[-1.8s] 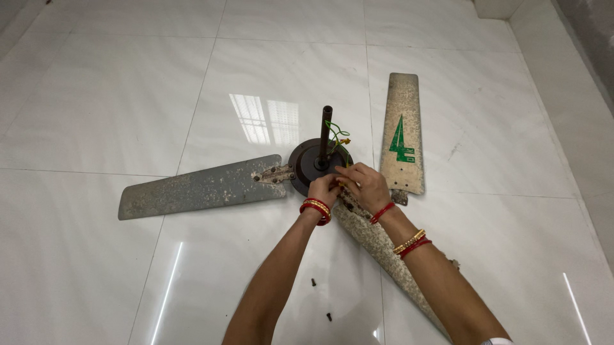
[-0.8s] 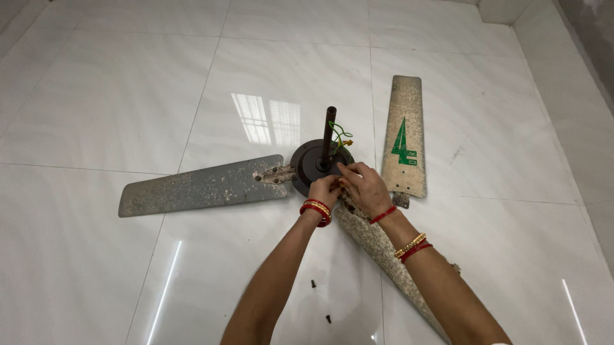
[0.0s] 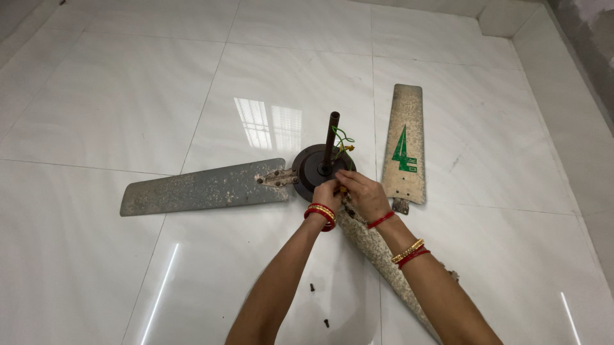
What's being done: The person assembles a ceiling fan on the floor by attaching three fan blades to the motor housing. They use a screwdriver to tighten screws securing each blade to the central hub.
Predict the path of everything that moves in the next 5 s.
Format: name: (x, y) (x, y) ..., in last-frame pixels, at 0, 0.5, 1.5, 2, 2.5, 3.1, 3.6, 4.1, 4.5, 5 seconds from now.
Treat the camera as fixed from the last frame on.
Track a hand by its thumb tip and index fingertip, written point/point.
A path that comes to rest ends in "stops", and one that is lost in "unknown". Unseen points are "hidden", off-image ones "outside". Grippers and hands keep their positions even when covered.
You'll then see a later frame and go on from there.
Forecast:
yellow screwdriver: (342, 189) (343, 188) (349, 184) (353, 177) (353, 178) (352, 178) stops
left hand: (341, 191)/(343, 182) (340, 192)/(342, 185) (345, 190)/(348, 178) (346, 185)/(351, 173) (348, 185)/(352, 175) (348, 183)/(351, 175) (350, 181)/(352, 172) (349, 182)/(345, 159) (349, 187)/(336, 156) (349, 181)/(333, 149)
right hand: (348, 183)/(336, 172) (342, 186)/(340, 176) (355, 180)/(348, 168) (360, 176)/(354, 164) (360, 178)/(353, 170) (359, 177)/(351, 167) (352, 176)/(354, 167) (349, 180)/(358, 177) (351, 183)/(350, 177) (354, 179)/(348, 170)

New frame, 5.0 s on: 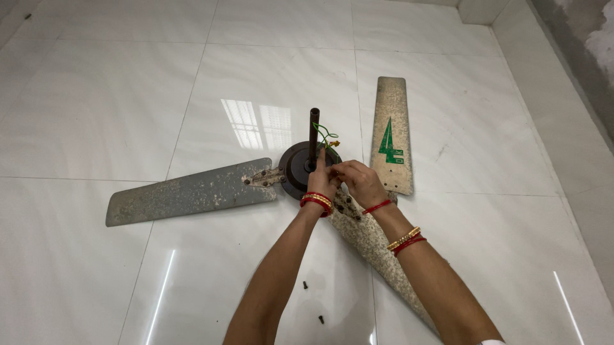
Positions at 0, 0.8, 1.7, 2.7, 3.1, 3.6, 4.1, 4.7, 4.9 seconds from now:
left hand: (337, 178)/(319, 148) (337, 177)/(326, 151) (336, 177)/(325, 151) (331, 176)/(332, 166) stops
right hand: (340, 176)/(334, 168) (344, 174)/(336, 166) (342, 172)/(336, 165) (349, 184)/(344, 179) (341, 189)/(341, 185) (340, 188)/(339, 183) (340, 186)/(338, 182) (338, 189)/(346, 186) (341, 188)/(337, 181)

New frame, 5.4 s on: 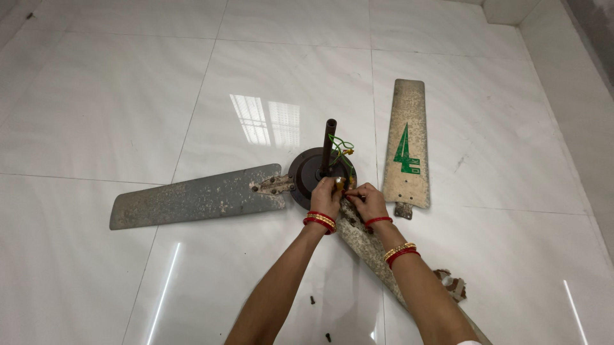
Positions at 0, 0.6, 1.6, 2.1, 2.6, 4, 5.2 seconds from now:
yellow screwdriver: (339, 186) (336, 186) (332, 184) (331, 252) (363, 261) stops
left hand: (337, 190)/(340, 180) (337, 190)/(338, 181) (336, 189)/(330, 174) (339, 252)/(322, 233) (349, 245)/(345, 235) (307, 245)/(300, 233) (294, 256)/(302, 221)
right hand: (350, 198)/(348, 194) (349, 199)/(349, 194) (350, 196)/(350, 191) (359, 205)/(365, 197) (390, 233)/(388, 222) (346, 276)/(344, 256) (313, 226)/(315, 209)

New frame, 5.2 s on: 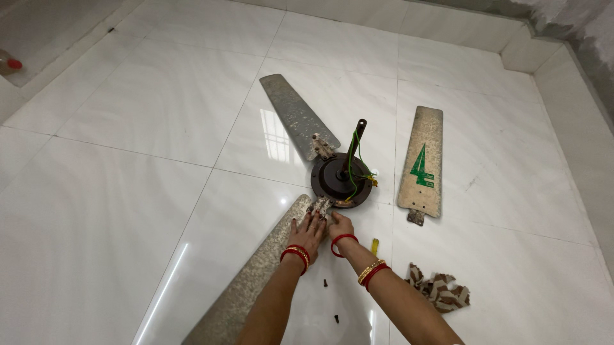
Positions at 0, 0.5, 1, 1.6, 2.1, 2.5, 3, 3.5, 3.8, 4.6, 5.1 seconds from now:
fan blade with green logo: (422, 163) (422, 163) (422, 163) (422, 163) (422, 163) (428, 164) (424, 167) (434, 158) (480, 159) (453, 250) (450, 283)
left hand: (313, 248)/(325, 217) (280, 222)/(290, 189) (326, 217)/(333, 190) (328, 225)/(331, 191) (385, 225)/(392, 211) (378, 210)/(376, 209) (394, 203)/(392, 198) (411, 201)/(409, 196) (413, 200)/(411, 196) (380, 235)/(388, 220) (378, 250)/(385, 236)
right hand: (332, 225)/(334, 211) (314, 220)/(313, 200) (373, 196)/(375, 186) (366, 207)/(368, 191) (406, 216)/(404, 205) (405, 202)/(426, 194) (413, 194)/(432, 188) (422, 184)/(428, 187) (428, 179)/(423, 186) (391, 237)/(387, 236) (384, 254)/(378, 248)

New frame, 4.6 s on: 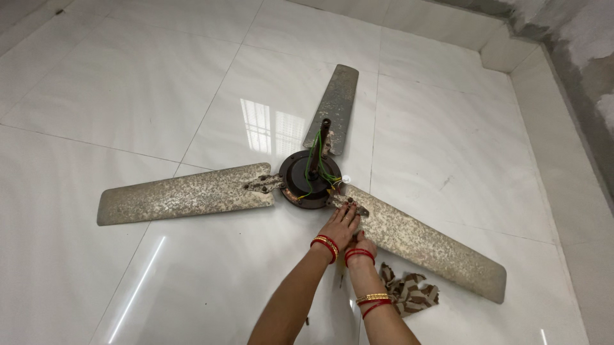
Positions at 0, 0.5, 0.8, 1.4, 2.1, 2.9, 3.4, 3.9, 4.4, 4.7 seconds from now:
fan blade with green logo: (422, 244) (417, 277) (410, 278) (404, 270) (404, 272) (406, 268) (411, 267) (409, 273) (384, 278) (383, 279)
left hand: (350, 230)/(358, 214) (348, 245)/(356, 231) (344, 245)/(351, 231) (317, 247)/(330, 235) (296, 289)/(308, 281) (313, 215)/(317, 210) (330, 210)/(332, 214) (328, 206)/(332, 216) stops
right hand: (362, 231)/(358, 230) (355, 248)/(349, 242) (350, 246)/(346, 242) (326, 249)/(324, 244) (301, 332)/(304, 314) (342, 215)/(338, 209) (345, 201)/(341, 196) stops

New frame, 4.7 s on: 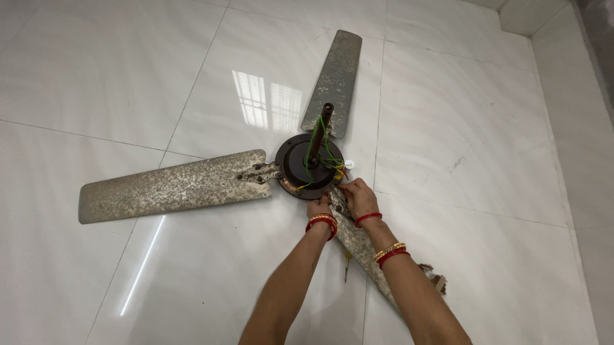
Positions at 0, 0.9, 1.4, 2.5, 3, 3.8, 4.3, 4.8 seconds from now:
left hand: (325, 194)/(330, 204) (326, 194)/(331, 205) (327, 194)/(331, 207) (327, 194)/(331, 206) (313, 205)/(318, 201) (321, 207)/(324, 191) stops
right hand: (346, 192)/(340, 186) (345, 186)/(342, 180) (342, 186)/(338, 180) (328, 183)/(342, 186) (340, 190)/(343, 189) (338, 194)/(331, 189) (337, 192)/(329, 187) (331, 192)/(332, 190)

